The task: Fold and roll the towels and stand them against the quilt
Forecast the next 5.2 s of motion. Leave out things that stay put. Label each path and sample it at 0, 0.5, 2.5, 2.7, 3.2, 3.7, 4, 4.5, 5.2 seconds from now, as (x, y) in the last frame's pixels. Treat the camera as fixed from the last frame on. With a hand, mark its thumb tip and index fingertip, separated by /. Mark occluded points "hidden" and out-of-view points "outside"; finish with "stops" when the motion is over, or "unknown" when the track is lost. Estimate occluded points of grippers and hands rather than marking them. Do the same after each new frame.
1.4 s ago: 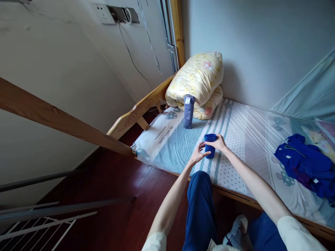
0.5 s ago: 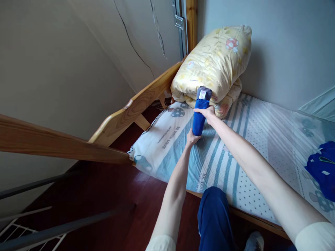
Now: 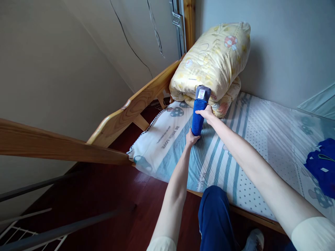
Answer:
left hand: (200, 136)/(194, 129) (199, 139)/(192, 129) (227, 242)/(226, 225) outside/(265, 249) unknown

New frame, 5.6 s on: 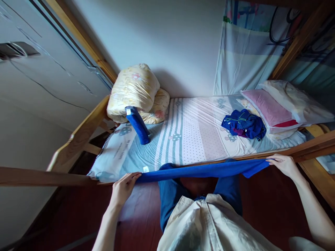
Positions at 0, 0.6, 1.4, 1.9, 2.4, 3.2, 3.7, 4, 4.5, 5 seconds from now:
blue towel with white tag: (204, 170) (200, 170) (190, 138) (190, 133) (190, 144) (186, 145) stops
left hand: (137, 174)/(140, 175) (125, 179)/(129, 178) (137, 130)/(142, 130) (144, 146)/(150, 143) (151, 164)/(156, 162) (176, 151)/(177, 146) (183, 153)/(181, 147) stops
right hand: (266, 159)/(266, 160) (263, 160)/(262, 160) (237, 125)/(235, 126) (230, 133)/(228, 134) (227, 152)/(223, 152) (221, 154)/(218, 155) (185, 151)/(182, 147) (184, 152)/(181, 147) (209, 147)/(206, 142) (208, 144)/(208, 139)

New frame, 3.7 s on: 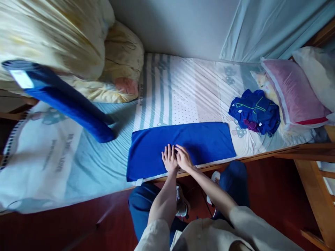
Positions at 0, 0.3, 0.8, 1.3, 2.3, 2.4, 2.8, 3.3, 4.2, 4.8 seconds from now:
left hand: (176, 153)/(173, 145) (177, 153)/(174, 145) (177, 153)/(174, 145) (176, 153)/(174, 144) (146, 159)/(150, 151) (134, 161)/(138, 154) (140, 144)/(143, 137) (157, 137)/(152, 129) (168, 141)/(163, 131) (168, 140)/(164, 131)
right hand: (180, 153)/(174, 147) (178, 153)/(173, 146) (212, 145)/(209, 138) (211, 142)/(212, 134) (180, 148)/(178, 140) (180, 148)/(178, 140) (180, 148)/(178, 140) (180, 148)/(177, 140) (213, 132)/(214, 125) (222, 126)/(226, 121)

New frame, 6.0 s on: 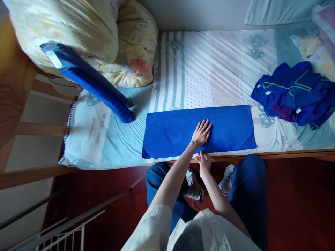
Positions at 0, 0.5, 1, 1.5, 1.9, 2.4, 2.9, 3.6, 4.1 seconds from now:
blue towel with white tag: (199, 131) (199, 131) (201, 133) (208, 141) (246, 183) hidden outside (217, 119) (211, 132)
left hand: (208, 131)/(211, 123) (198, 110)/(201, 107) (200, 113)/(203, 110) (198, 105)/(199, 106) (143, 125)/(142, 104) unknown
right hand: (199, 150)/(199, 153) (199, 150)/(199, 154) (201, 154)/(202, 157) (228, 160)/(227, 159) outside/(324, 158) unknown

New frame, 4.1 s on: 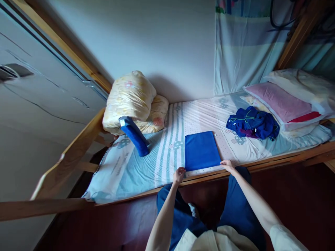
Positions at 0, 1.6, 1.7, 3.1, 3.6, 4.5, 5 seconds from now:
right hand: (220, 164)/(220, 163) (211, 145)/(218, 145) (210, 143)/(216, 143) (208, 130)/(209, 131) (200, 142)/(201, 135) (204, 157)/(205, 149) (212, 162)/(214, 154)

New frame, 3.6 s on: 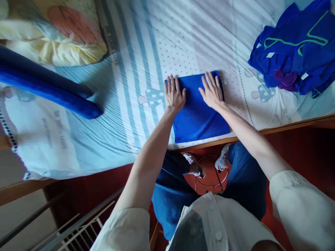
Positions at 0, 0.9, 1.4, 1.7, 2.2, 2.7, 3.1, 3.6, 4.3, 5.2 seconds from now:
blue towel with white tag: (199, 107) (199, 107) (199, 107) (199, 107) (201, 110) (201, 111) (201, 110) (203, 119) (203, 113) (203, 117)
left hand: (189, 91)/(181, 78) (201, 123)/(194, 111) (190, 133)/(178, 123) (185, 145)/(176, 134) (181, 147)/(177, 138) (178, 140)/(180, 140) (178, 140)/(177, 140) (182, 148)/(183, 146) (179, 140)/(179, 139) (178, 140)/(180, 141)
right hand: (199, 92)/(199, 77) (206, 120)/(207, 106) (218, 128)/(222, 115) (227, 136)/(227, 125) (233, 136)/(231, 134) (228, 132)/(230, 132) (229, 131)/(232, 133) (231, 138)/(233, 140) (230, 129)/(231, 128) (231, 128)/(230, 128)

